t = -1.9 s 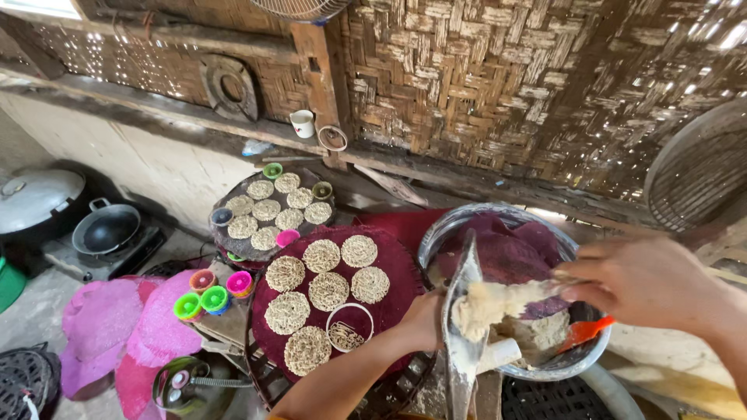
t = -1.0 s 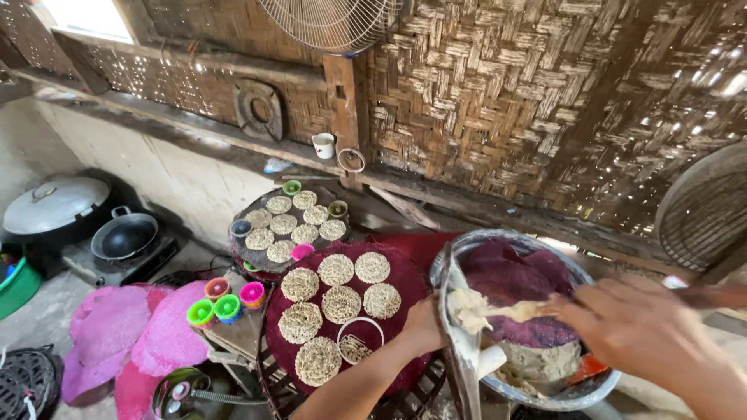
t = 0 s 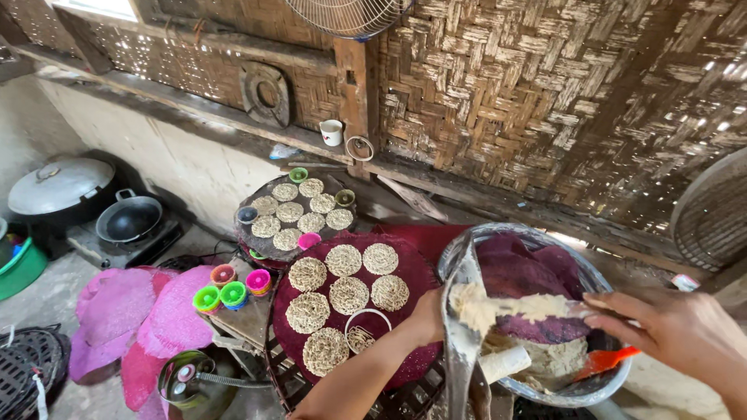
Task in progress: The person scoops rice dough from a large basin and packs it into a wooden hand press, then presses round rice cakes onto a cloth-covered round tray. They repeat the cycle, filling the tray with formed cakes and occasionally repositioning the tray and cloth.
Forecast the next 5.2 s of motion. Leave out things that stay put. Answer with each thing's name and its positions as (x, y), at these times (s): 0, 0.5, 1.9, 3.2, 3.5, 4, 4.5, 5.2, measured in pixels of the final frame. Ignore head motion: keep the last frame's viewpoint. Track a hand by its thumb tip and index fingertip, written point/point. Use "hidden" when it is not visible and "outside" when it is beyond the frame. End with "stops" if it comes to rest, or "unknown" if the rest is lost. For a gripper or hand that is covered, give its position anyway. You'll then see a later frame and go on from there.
wooden press barrel with handles: (465, 317) (494, 332) (461, 305) (342, 339) (337, 333) (336, 328) (333, 325) (341, 303)
wooden press plunger with crossbar: (493, 369) (492, 398) (489, 362) (414, 304) (366, 314) (352, 309) (370, 295) (359, 283)
wooden dough spatula: (572, 309) (582, 325) (536, 314) hidden hidden hidden hidden hidden
left hand: (474, 321)/(468, 292) (490, 337)/(491, 315) (471, 307)/(464, 283) (351, 360)/(356, 318) (346, 354)/(345, 320) (346, 343)/(344, 317) (260, 254)/(290, 197) (248, 217)/(270, 216)
right hand: (594, 324)/(591, 298) (541, 337)/(554, 326) (522, 317)/(531, 308) (417, 343)/(421, 264) (389, 374)/(374, 314) (371, 369)/(367, 295) (417, 327)/(385, 335) (390, 304)/(387, 316)

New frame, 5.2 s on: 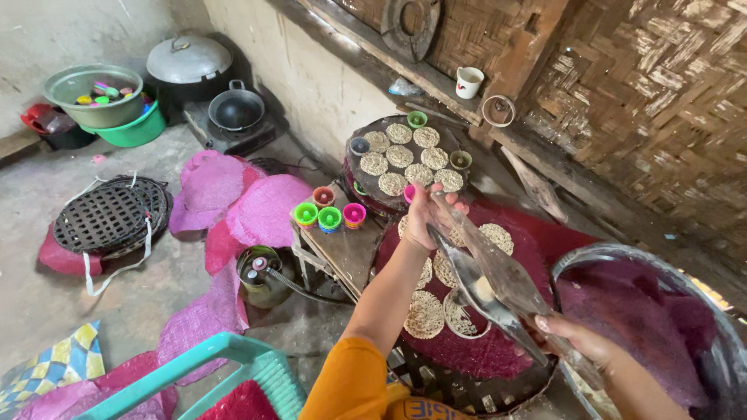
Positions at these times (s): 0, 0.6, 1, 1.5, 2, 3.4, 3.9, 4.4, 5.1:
wooden press barrel with handles: (481, 294) (492, 318) (485, 313) (478, 278) (370, 316) (452, 316) (562, 340) (547, 330) (563, 334)
wooden press plunger with crossbar: (509, 282) (522, 309) (513, 304) (511, 276) (345, 303) (470, 306) (608, 345) (577, 328) (580, 327)
white ring mold: (468, 313) (468, 313) (468, 313) (468, 313) (467, 315) (525, 329) (519, 330) stops
left hand: (412, 169)/(441, 178) (430, 191)/(455, 202) (424, 184)/(449, 200) (487, 294)/(484, 271) (372, 291)/(373, 262) (476, 315)/(475, 284) (519, 179)/(585, 184) (500, 193)/(543, 191) (511, 198)/(547, 202)
right hand: (532, 314)/(511, 318) (548, 346)/(534, 352) (536, 341)/(529, 334) (545, 329)/(511, 300) (494, 305)/(503, 307) (567, 360)/(536, 338) (636, 372)/(580, 382) (609, 354)/(582, 390) (611, 357)/(602, 394)

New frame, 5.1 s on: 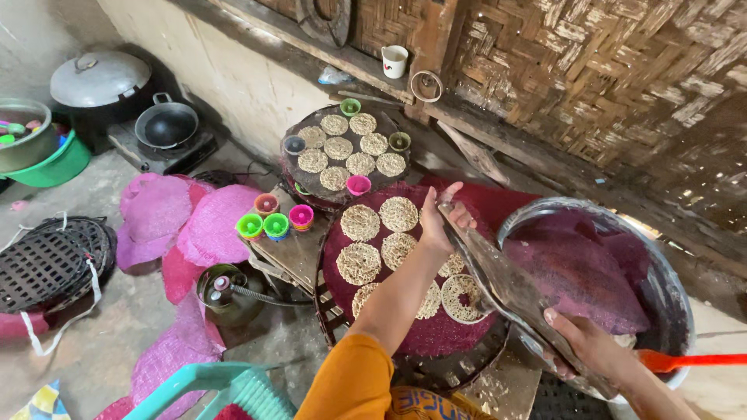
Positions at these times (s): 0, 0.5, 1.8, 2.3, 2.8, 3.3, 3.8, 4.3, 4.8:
wooden press barrel with handles: (500, 297) (489, 294) (283, 351) (248, 329) (236, 385) outside outside outside (315, 396)
wooden press plunger with crossbar: (514, 287) (501, 282) (258, 337) (224, 320) (208, 381) outside outside outside (288, 409)
white ring mold: (466, 299) (466, 299) (505, 300) hidden hidden hidden hidden hidden hidden
round crimson mesh cloth: (496, 201) (496, 201) (496, 201) (496, 201) (496, 201) (500, 202) (510, 201) (495, 202) (537, 120)
left hand: (432, 175)/(466, 173) (423, 172)/(458, 171) (284, 308)/(244, 292) (278, 300)/(253, 292) (263, 339)/(242, 336) (238, 412)/(224, 415) (273, 399)/(253, 392) outside/(222, 410) (301, 350)/(237, 334)
right hand: (545, 309)/(544, 344) (530, 312)/(528, 340) (527, 301)/(525, 298) (507, 364)/(514, 366) (512, 217)/(507, 214) (496, 222)/(486, 202) (486, 227)/(480, 194) (507, 204)/(501, 169) (579, 126)/(580, 102)

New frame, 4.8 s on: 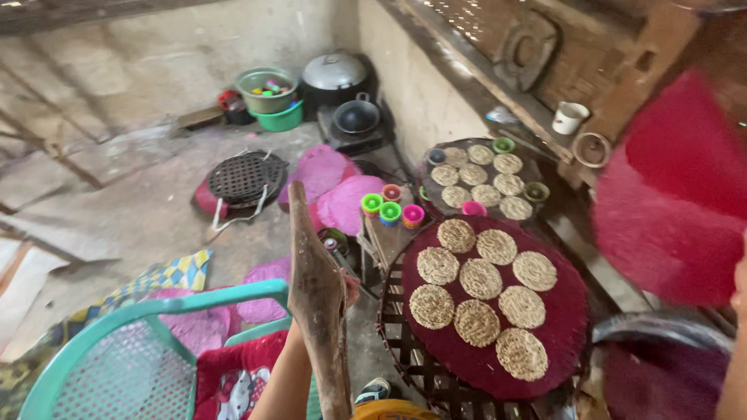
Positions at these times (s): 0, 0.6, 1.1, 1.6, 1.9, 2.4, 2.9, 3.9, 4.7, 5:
wooden press barrel with handles: (335, 297) (345, 286) (337, 291) (343, 295) (344, 291) (297, 302) (277, 313) (348, 280) (371, 263) (369, 256)
wooden press plunger with crossbar: (315, 292) (332, 275) (327, 282) (335, 283) (335, 279) (283, 295) (262, 306) (338, 268) (363, 250) (361, 245)
round crimson mesh cloth: (675, 198) (454, 327) (436, 318) (464, 317) (462, 317) (489, 324) (475, 322) (471, 317) stops
left hand: (343, 260)/(314, 227) (360, 259)/(364, 235) (359, 257)/(367, 217) (364, 267)/(367, 232) (360, 251)/(366, 235) (316, 287)/(319, 246) (293, 283)/(296, 239) (369, 286)/(380, 263) (400, 240)/(404, 220) (387, 226)/(392, 198)
right hand: (729, 223)/(746, 199) (553, 309)/(514, 302) (468, 355)/(468, 325) (544, 331)/(581, 322) (540, 319)/(554, 293) (542, 289)/(527, 245) (515, 268)/(506, 223) outside outside (577, 409)/(575, 404)

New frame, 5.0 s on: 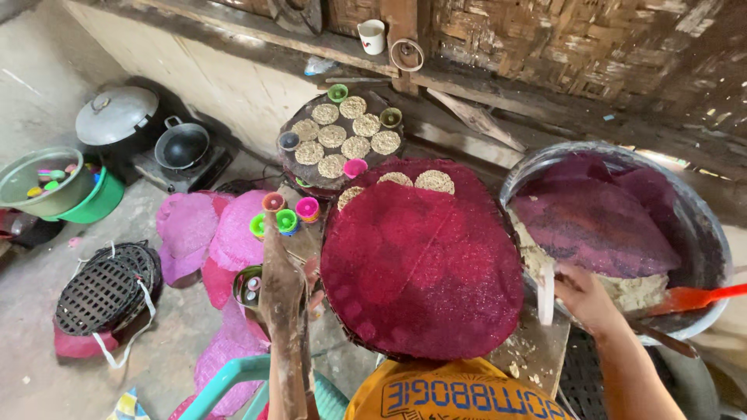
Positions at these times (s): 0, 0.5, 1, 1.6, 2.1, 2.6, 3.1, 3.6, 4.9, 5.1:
wooden press barrel with handles: (298, 297) (287, 306) (286, 308) (291, 307) (281, 312) (297, 303) (489, 248) (511, 240) (454, 213) (406, 231)
wooden press plunger with crossbar: (281, 294) (270, 303) (271, 302) (276, 303) (265, 309) (278, 298) (516, 242) outside (566, 219) (522, 237)
wooden dough spatula: (656, 334) (656, 334) (656, 334) (656, 334) (656, 334) (656, 334) (656, 334) (656, 334) (646, 269) (632, 268)
white ring mold: (546, 292) (506, 245) (501, 238) (511, 243) (506, 243) (468, 306) stops
left hand: (293, 256)/(276, 225) (278, 265)/(258, 229) (280, 266)/(260, 230) (289, 269)/(263, 233) (279, 272)/(254, 235) (291, 242)/(272, 224) (467, 257)/(463, 249) (533, 260)/(537, 237) (487, 226)/(480, 206) (445, 255)/(443, 233)
right hand: (538, 276)/(534, 272) (497, 236)/(498, 234) (490, 228)/(491, 226) (481, 219)/(480, 213) (485, 233)/(481, 223) (469, 282)/(473, 274) (493, 227)/(509, 189) outside (669, 281)/(670, 279) (640, 275)/(659, 273)

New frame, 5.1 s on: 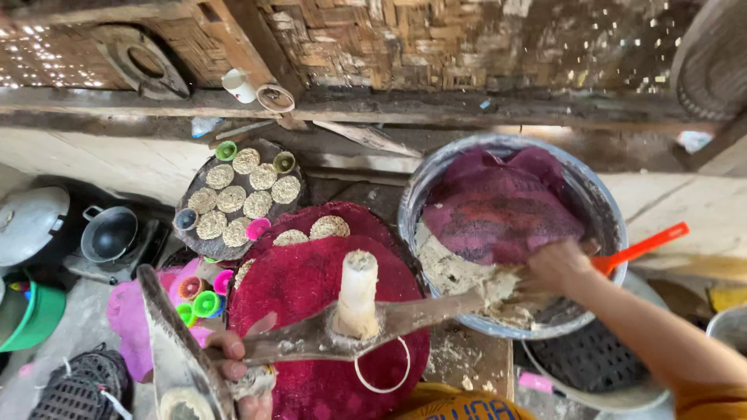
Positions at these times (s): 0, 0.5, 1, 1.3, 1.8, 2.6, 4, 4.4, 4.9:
wooden press barrel with handles: (187, 391) outside (187, 391) (177, 415) (186, 403) (276, 385) (412, 296) (447, 305) (386, 300)
wooden press plunger with crossbar: (354, 324) (351, 341) (355, 324) (349, 340) (354, 335) (386, 370) (451, 347) (474, 354) (440, 375)
wooden dough spatula: (519, 276) (431, 258) (492, 271) (489, 271) (520, 277) (542, 298) (548, 298) (557, 319) (502, 273)
left hand: (261, 386)/(243, 368) (254, 407)/(231, 393) (254, 390)/(236, 367) (244, 408)/(230, 390) (254, 397)/(230, 381) (330, 411)/(309, 374) (425, 297)/(406, 255) (447, 309)/(438, 281) (386, 287)/(401, 264)
right hand: (531, 279)/(548, 271) (445, 276)/(441, 268) (500, 285)/(495, 257) (490, 290)/(479, 267) (515, 295)/(514, 286) (548, 307)/(543, 299) (620, 315)/(599, 265) (524, 347)/(499, 307) (554, 285)/(563, 259)

